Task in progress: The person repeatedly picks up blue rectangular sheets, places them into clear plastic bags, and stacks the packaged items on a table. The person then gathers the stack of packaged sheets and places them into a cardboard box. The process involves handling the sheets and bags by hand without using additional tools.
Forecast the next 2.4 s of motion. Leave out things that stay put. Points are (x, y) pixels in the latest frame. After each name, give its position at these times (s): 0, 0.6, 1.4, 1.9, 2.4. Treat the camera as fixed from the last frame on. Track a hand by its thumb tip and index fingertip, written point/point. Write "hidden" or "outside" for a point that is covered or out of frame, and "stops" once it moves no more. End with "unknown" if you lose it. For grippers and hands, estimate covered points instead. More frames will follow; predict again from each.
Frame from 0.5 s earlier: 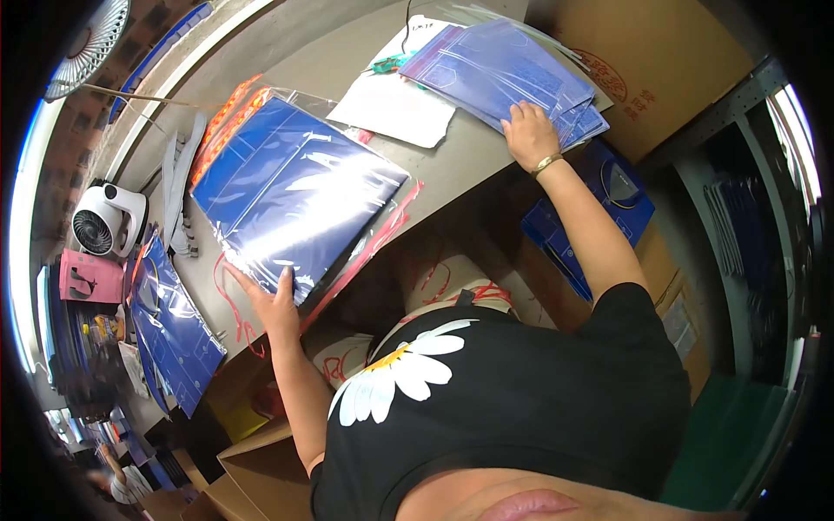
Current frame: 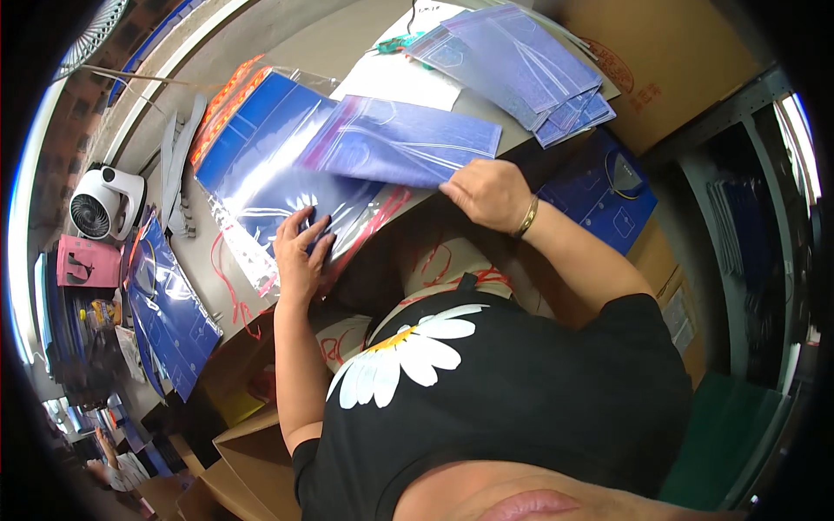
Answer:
light blue rectangular sheet with white lines: (401, 143) (396, 167) (425, 249) (412, 177) (296, 165)
clear plastic bag with dark blue sheet: (289, 169) (277, 178) (294, 145) (266, 158) (292, 174)
left hand: (329, 237)/(327, 220) (320, 220)/(319, 217) (323, 195)/(326, 186) (319, 196)/(320, 201) (325, 220)/(328, 218)
right hand: (448, 188)/(462, 189) (474, 187)/(467, 197) (532, 246)/(523, 250) (502, 212)/(490, 221) (384, 206)/(388, 210)

